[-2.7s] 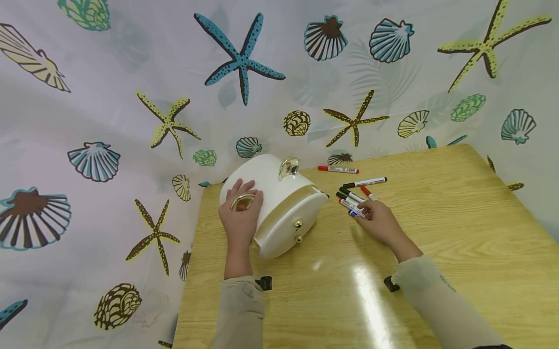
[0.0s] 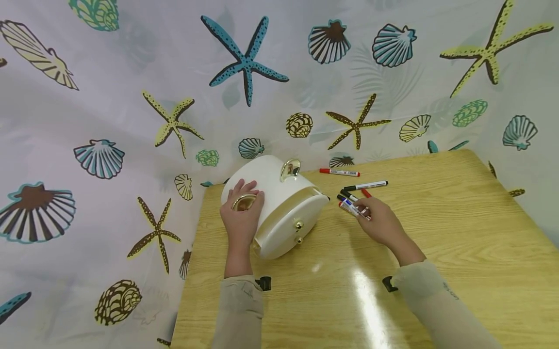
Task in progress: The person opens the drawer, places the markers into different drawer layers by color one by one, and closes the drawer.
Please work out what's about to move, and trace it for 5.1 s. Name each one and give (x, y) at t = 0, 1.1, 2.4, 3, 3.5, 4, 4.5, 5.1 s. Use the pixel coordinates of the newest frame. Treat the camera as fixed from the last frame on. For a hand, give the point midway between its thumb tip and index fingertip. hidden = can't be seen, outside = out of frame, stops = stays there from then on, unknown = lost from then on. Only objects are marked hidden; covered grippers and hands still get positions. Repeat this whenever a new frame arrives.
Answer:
blue-capped marker: (356, 210) (341, 192) (325, 184) (313, 186) (298, 191) (291, 198) (299, 193) hidden
right hand: (353, 209) (340, 193) (325, 184) (313, 186) (300, 191) (295, 197) (299, 202) (306, 222)

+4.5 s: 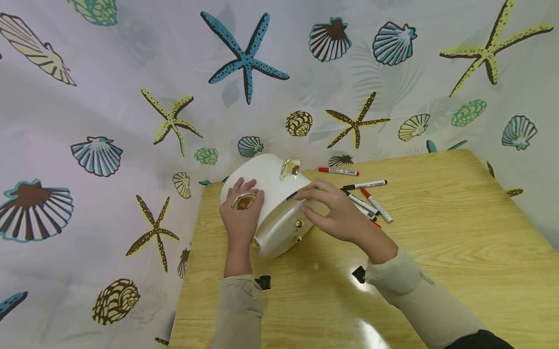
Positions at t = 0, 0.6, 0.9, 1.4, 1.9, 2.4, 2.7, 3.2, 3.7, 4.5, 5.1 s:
upper white drawer with gold knob: (293, 218) (294, 218) (294, 219) (294, 217) (293, 216) (292, 215) (290, 214) stops
lower white drawer with gold knob: (295, 239) (295, 239) (295, 239) (295, 239) (295, 239) (295, 239) (295, 239) (295, 239) (295, 239) (295, 239) (292, 229)
right hand: (299, 204) (305, 223) (303, 226) (301, 228) (298, 225) (297, 223) (294, 221) (289, 218) (290, 218) (299, 229) (294, 229)

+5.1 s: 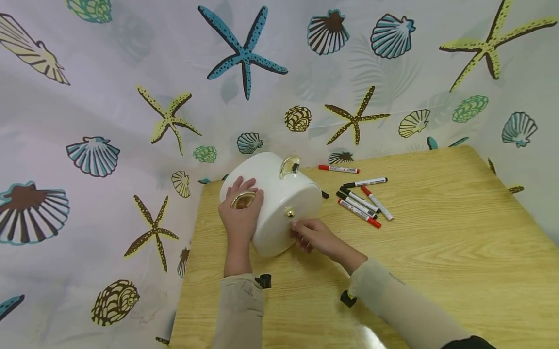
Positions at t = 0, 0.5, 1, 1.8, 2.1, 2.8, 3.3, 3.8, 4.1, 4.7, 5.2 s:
right hand: (294, 228) (294, 228) (296, 232) (300, 239) (301, 241) (302, 242) (306, 248) (329, 234) (346, 212) (352, 192) (350, 194)

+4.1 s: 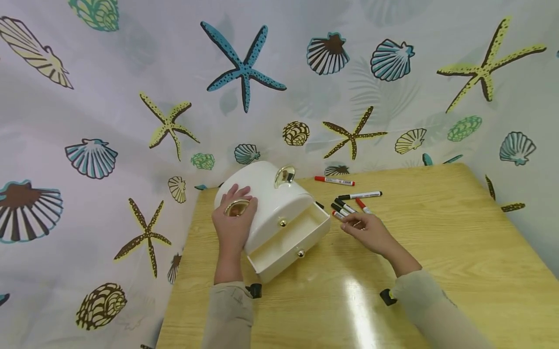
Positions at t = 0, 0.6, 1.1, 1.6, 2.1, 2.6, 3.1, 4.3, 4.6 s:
right hand: (339, 222) (347, 203) (345, 205) (345, 207) (346, 207) (346, 206) (346, 202) (343, 207) (343, 206)

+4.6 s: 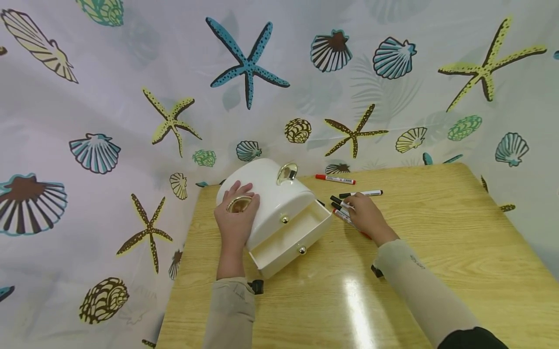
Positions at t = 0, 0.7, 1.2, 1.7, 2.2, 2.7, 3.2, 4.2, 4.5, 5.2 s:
black-capped marker: (348, 206) (347, 200) (342, 194) (338, 190) (333, 185) (328, 183) (322, 186) (298, 240) (293, 240) (293, 240)
right hand: (344, 204) (344, 198) (339, 193) (334, 188) (331, 182) (326, 181) (321, 185) (312, 199) (325, 188) (325, 184)

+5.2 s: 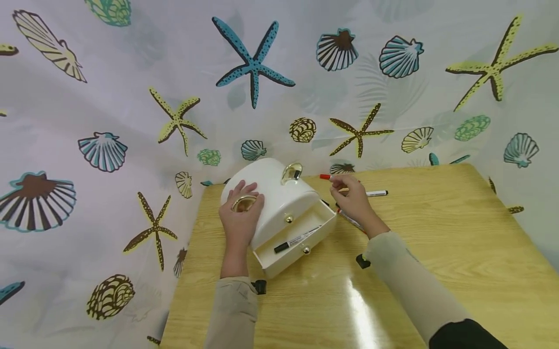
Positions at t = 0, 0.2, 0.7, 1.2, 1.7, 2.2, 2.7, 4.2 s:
black-capped marker: (325, 203) (325, 203) hidden hidden hidden (321, 196) (315, 187) (329, 177)
right hand: (330, 184) (324, 185) (321, 192) (318, 196) (316, 199) (319, 196) (325, 194) (338, 185)

